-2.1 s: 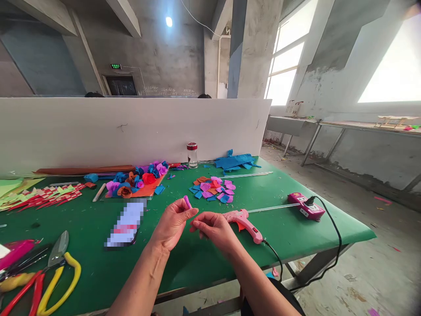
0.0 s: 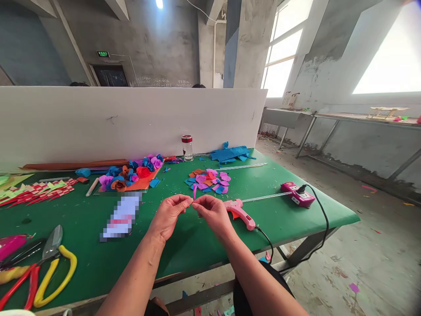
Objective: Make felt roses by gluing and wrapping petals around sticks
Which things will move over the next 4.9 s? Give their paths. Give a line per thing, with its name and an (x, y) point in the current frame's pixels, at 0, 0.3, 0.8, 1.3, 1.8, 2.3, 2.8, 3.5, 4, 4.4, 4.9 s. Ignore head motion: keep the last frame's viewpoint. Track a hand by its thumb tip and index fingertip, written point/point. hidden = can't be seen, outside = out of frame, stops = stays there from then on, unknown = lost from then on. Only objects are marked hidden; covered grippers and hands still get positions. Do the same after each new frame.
thin stick with purple felt tip: (195, 193) (201, 211) (206, 209) (175, 197) (176, 199) (176, 199) (172, 198) (186, 205) (167, 198) (169, 199) (174, 199)
left hand: (195, 201)/(192, 202) (196, 200)/(192, 203) (201, 213)/(200, 217) (197, 199)/(190, 196) (198, 202)/(188, 202) (197, 198)/(189, 202) (193, 194)/(185, 198) (199, 201)/(192, 198) (186, 193)/(181, 196) (188, 197)/(183, 197) (194, 200)/(189, 200)
right hand: (192, 203)/(195, 206) (201, 194)/(202, 200) (218, 186)/(218, 192) (206, 193)/(205, 197) (195, 206)/(193, 207) (207, 195)/(207, 201) (194, 203)/(194, 206) (197, 204)/(197, 208) (197, 205)/(202, 214) (200, 202)/(197, 209) (196, 202)/(193, 203)

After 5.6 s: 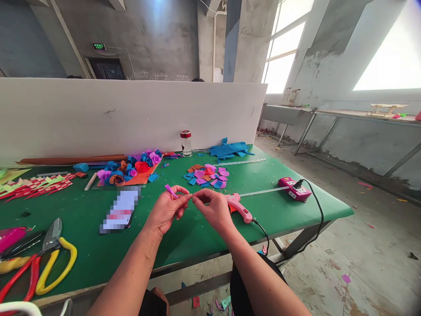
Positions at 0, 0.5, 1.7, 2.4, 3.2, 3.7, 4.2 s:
thin stick with purple felt tip: (172, 192) (171, 192) (176, 187) (181, 183) (189, 185) (197, 189) (199, 194)
left hand: (196, 196)/(188, 195) (190, 193)/(185, 195) (190, 194)/(186, 191) (186, 192)/(182, 192) (196, 197)/(189, 197) (204, 201)/(197, 202) (193, 199)/(192, 203)
right hand: (194, 199)/(191, 201) (201, 194)/(199, 193) (203, 187)/(198, 195) (192, 198)/(194, 202) (199, 190)/(198, 193) (192, 196)/(194, 197) (208, 183)/(206, 186)

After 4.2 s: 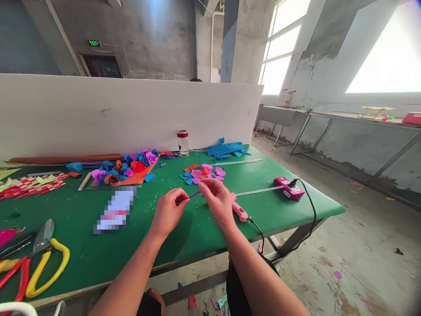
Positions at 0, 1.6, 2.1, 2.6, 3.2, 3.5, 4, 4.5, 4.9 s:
thin stick with purple felt tip: (195, 193) (169, 184) (172, 190) (169, 192) (160, 189) (159, 188) (155, 189) (131, 202) (147, 210)
purple felt petal: hidden (187, 201) (186, 205) (184, 211) (177, 203) (177, 201) (175, 204) (157, 220) (170, 229)
left hand: (189, 199)/(188, 202) (176, 195)/(173, 194) (185, 201)/(181, 206) (184, 203)/(179, 208) (174, 198)/(170, 203) (174, 198)/(169, 203) (172, 200)/(166, 204) (151, 217)/(147, 219) (166, 220)/(159, 223)
right hand: (204, 183)/(203, 185) (192, 194)/(187, 189) unknown

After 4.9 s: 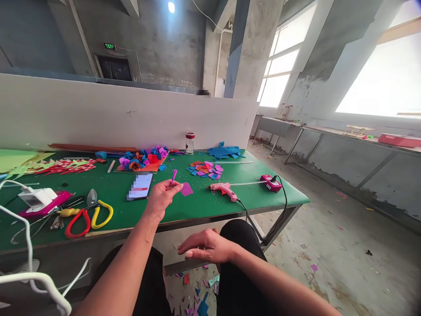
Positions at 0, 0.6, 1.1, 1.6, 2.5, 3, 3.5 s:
thin stick with purple felt tip: (174, 176) (191, 168) (196, 181) (193, 181) (194, 191) stops
purple felt petal: (186, 190) (200, 180) (198, 194) (199, 194) (195, 203) stops
pink hot glue gun: (225, 189) (225, 189) (222, 185) (226, 181) (212, 193) (208, 194) hidden
left hand: (185, 183)/(179, 187) (201, 175)/(195, 179) (201, 189)/(195, 193) (199, 189)/(195, 192) (190, 201)/(188, 203) stops
right hand: (186, 249)/(178, 247) (210, 200)/(204, 200) (222, 188)/(231, 193) (230, 184)/(228, 190) (213, 197)/(215, 204) (212, 200)/(213, 204) unknown

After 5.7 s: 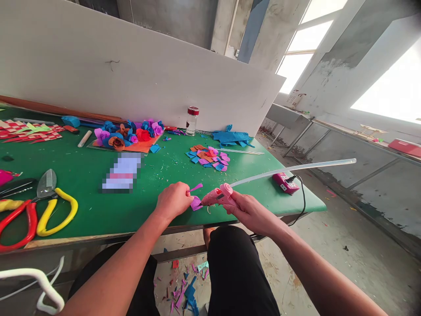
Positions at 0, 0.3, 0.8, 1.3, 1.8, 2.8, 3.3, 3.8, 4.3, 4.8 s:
thin stick with purple felt tip: (195, 188) (196, 188) (196, 188) (195, 188) (196, 188) (195, 185) (185, 175) (176, 167) (173, 162) (194, 159)
purple felt petal: (195, 204) (196, 203) (196, 204) (196, 204) (194, 203) (194, 202) (190, 196) (188, 190) (184, 185) (200, 178)
pink hot glue gun: hidden (221, 196) (223, 195) (224, 193) (216, 198) (241, 186) (238, 185) (243, 186) stops
left hand: (190, 198)/(187, 203) (190, 198)/(187, 202) (192, 198)/(187, 202) (191, 198)/(186, 202) (191, 199)/(186, 202) (194, 196)/(187, 201) (195, 189)/(183, 194) (187, 182)/(179, 188) (182, 177)/(175, 182) (202, 170)/(192, 177)

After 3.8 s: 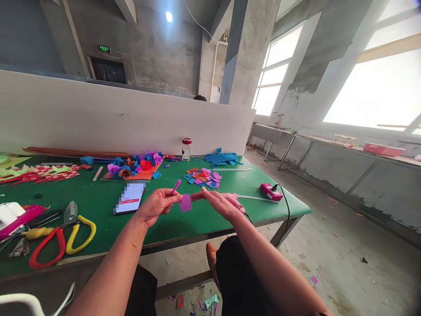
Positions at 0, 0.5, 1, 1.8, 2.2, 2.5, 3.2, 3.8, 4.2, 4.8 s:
thin stick with purple felt tip: (176, 186) (174, 183) (190, 180) (191, 184) (193, 185) (195, 188) (197, 191) stops
purple felt petal: (185, 203) (182, 199) (195, 194) (199, 186) stops
left hand: (185, 196)/(179, 202) (181, 193)/(176, 198) (196, 188)/(189, 194) (193, 189)/(188, 194) (194, 192)/(190, 197) (197, 195)/(193, 200) (199, 197)/(194, 201) (199, 198)/(193, 202) (200, 198)/(193, 203) (201, 196)/(195, 202)
right hand: (201, 194)/(196, 209) (205, 186)/(201, 190) (194, 188)/(193, 197) (202, 182)/(198, 186) (201, 182)/(202, 188) (200, 184)/(200, 189) (201, 184)/(202, 190) (202, 184)/(202, 190) (201, 184)/(200, 190) (194, 192)/(197, 189)

